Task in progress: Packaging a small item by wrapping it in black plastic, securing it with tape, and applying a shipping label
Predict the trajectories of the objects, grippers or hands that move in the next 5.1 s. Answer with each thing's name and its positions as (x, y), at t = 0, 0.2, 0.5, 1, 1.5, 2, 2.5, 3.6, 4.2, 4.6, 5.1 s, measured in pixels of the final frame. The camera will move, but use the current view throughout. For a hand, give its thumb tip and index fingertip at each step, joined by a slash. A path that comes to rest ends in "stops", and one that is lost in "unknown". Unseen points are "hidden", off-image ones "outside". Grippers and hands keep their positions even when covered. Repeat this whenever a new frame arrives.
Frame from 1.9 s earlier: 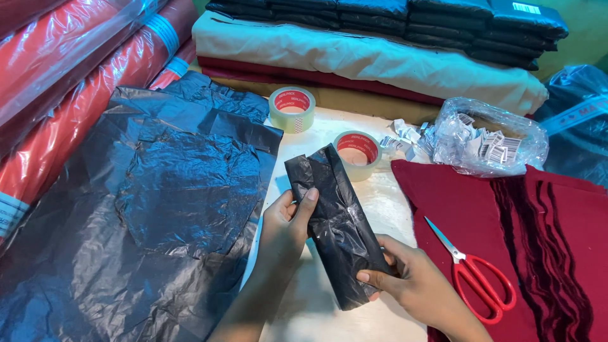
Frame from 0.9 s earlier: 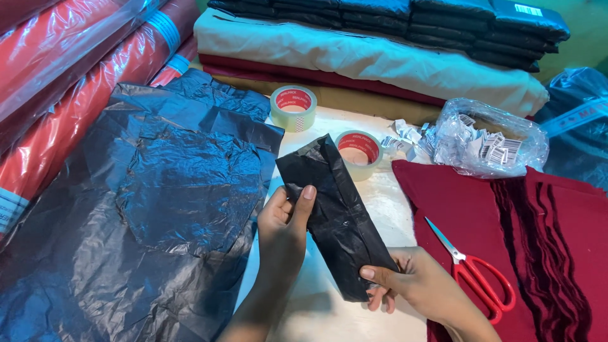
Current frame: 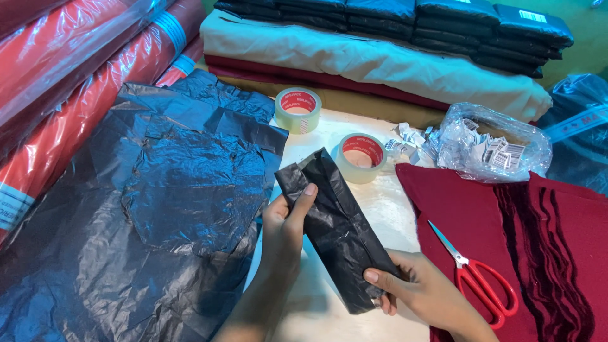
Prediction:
black plastic-wrapped package: (336, 230) (338, 232) (339, 230) (337, 221) (356, 205) (369, 216) (373, 230) (377, 239) (381, 251) (382, 249) (386, 251)
left hand: (315, 188)/(322, 184) (312, 190)/(318, 187) (312, 188)/(320, 185) (297, 181)/(301, 171) (305, 188)/(294, 213) (313, 196)/(318, 194) (313, 205)/(314, 218) (319, 213)/(316, 217) (328, 209)/(320, 230) (322, 208)/(318, 229) (329, 209)/(323, 233)
right hand: (365, 272)/(376, 290) (366, 271)/(379, 293) (368, 269)/(388, 285) (380, 253)/(376, 270) (397, 237)/(391, 236) (416, 223)/(404, 229) (421, 220)/(416, 231) (442, 215)/(435, 242) (444, 220)/(445, 252) (447, 216)/(445, 250) (452, 214)/(455, 251)

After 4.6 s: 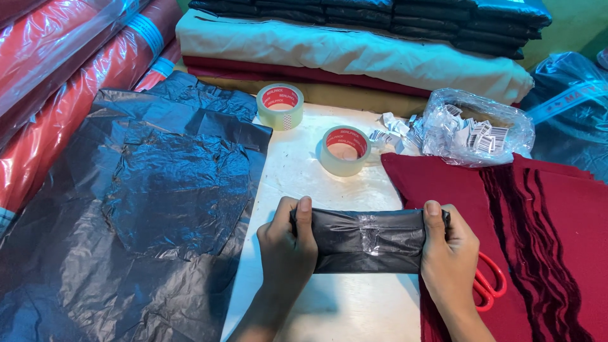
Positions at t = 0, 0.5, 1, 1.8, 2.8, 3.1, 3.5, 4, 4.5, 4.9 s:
black plastic-wrapped package: (369, 241) (373, 243) (373, 243) (377, 253) (363, 279) (360, 282) (360, 285) (356, 282) stops
left hand: (305, 204)/(304, 226) (313, 205)/(309, 229) (314, 206)/(313, 222) (365, 236)/(358, 223) (361, 229)/(354, 235) (360, 232)/(355, 235) (361, 230)/(353, 240) (356, 227)/(350, 233) (358, 222)/(355, 219) (351, 222)/(351, 226)
right hand: (432, 204)/(432, 238) (437, 202)/(442, 239) (435, 203)/(439, 238) (422, 208)/(428, 237) (371, 236)/(364, 237) (377, 229)/(372, 237) (372, 231)/(372, 235) (372, 233)/(380, 233) (370, 241)/(360, 234) (372, 237)/(379, 246)

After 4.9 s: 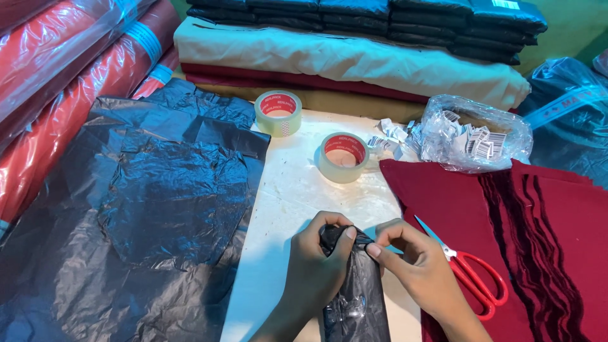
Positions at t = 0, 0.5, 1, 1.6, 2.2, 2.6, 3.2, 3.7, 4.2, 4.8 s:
left hand: (351, 230)/(350, 234) (352, 231)/(354, 230) (354, 235)/(353, 235) (369, 240)/(366, 224) (345, 234)/(338, 238) (336, 241)/(351, 233) (345, 239)/(346, 234) (350, 240)/(357, 235) (339, 239)/(343, 237) (353, 240)/(352, 216)
right hand: (372, 245)/(379, 254) (376, 248)/(378, 248) (372, 253)/(368, 257) (376, 249)/(376, 256) (382, 240)/(386, 239) (378, 241)/(374, 241) (378, 240)/(377, 241) (375, 241)/(370, 240) (373, 246)/(367, 243) (372, 244)/(361, 239)

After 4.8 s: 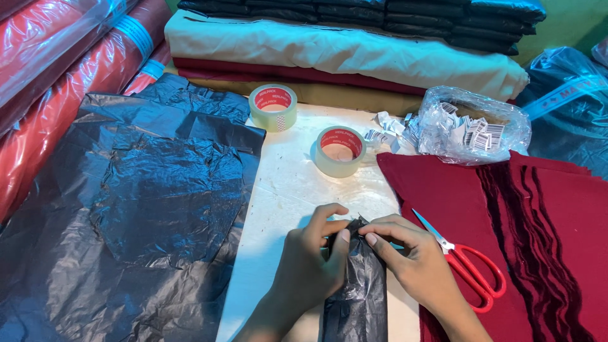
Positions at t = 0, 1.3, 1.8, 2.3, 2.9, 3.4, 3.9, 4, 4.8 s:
clear tape roll with red core: (340, 150) (340, 150) (340, 150) (340, 150) (340, 150) (340, 150) (344, 151) (335, 166) (352, 204)
left hand: (348, 234)/(347, 210) (345, 237)/(349, 229) (350, 251)/(350, 238) (342, 255)/(346, 243) (347, 276)/(346, 245) (345, 274)/(350, 244) (343, 274)/(346, 245) (342, 272)/(346, 245) (332, 228)/(334, 210)
right hand: (368, 238)/(357, 233) (363, 243)/(358, 232) (353, 260)/(347, 238) outside/(348, 233) (365, 262)/(361, 217) (362, 251)/(356, 246) (345, 178)/(342, 164) (344, 195)/(343, 180) (361, 228)/(355, 218)

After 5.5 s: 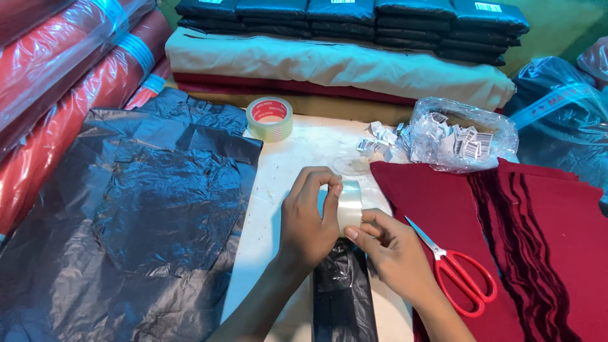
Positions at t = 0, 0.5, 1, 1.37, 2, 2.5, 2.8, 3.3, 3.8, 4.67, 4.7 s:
clear tape roll with red core: (345, 208) (345, 211) (346, 210) (343, 208) (345, 206) (342, 208) (341, 209) (338, 209) (338, 209) (330, 209) (328, 208)
red-handled scissors: (448, 264) (448, 264) (448, 264) (447, 238) (403, 202) (396, 199) (397, 200) (399, 204) (408, 195) (425, 220) (425, 220)
left hand: (334, 186)/(337, 185) (337, 185)/(339, 184) (352, 204)/(342, 181) (353, 210)/(344, 181) (355, 210)/(345, 182) (355, 214)/(347, 185) (355, 214)/(349, 183) (354, 212)/(344, 181) (355, 211)/(338, 181) (350, 225)/(335, 201) (350, 227)/(336, 209)
right hand: (349, 231)/(347, 231) (355, 229)/(349, 209) (462, 280)/(459, 249) (453, 262)/(442, 226) (397, 239)/(385, 175) (400, 229)/(386, 175) (402, 228)/(389, 180) (408, 228)/(397, 185) (413, 221)/(405, 172) (349, 239)/(347, 241) (347, 241)/(342, 242)

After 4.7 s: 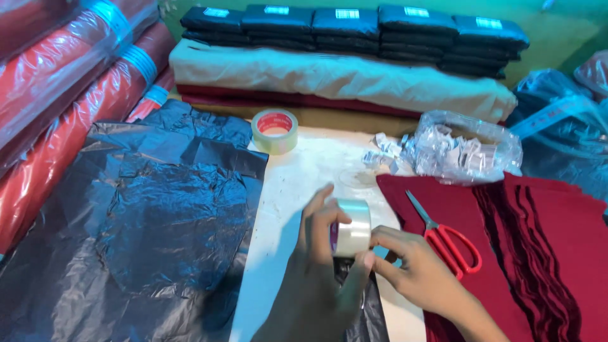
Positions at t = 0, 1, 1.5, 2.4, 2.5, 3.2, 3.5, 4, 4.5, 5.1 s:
black plastic-wrapped package: (361, 308) (356, 314) (357, 314) (355, 316) stops
clear tape roll with red core: (351, 228) (328, 205) stops
left hand: (369, 246)/(352, 225) (337, 265)/(340, 259) (342, 273)/(346, 260) (335, 268)/(338, 235) (333, 270)/(341, 245) (337, 268)/(341, 240) (336, 272)/(345, 256) (339, 274)/(351, 261) (342, 276)/(350, 267) (353, 291)/(359, 269)
right hand: (361, 256)/(355, 256) (358, 278)/(351, 264) (364, 278)/(359, 272) (374, 257)/(366, 257) (370, 263)/(363, 268) (355, 266)/(353, 266) (357, 270)/(352, 267) (363, 257)/(367, 250) (352, 262)/(373, 252) (377, 266)/(386, 274)

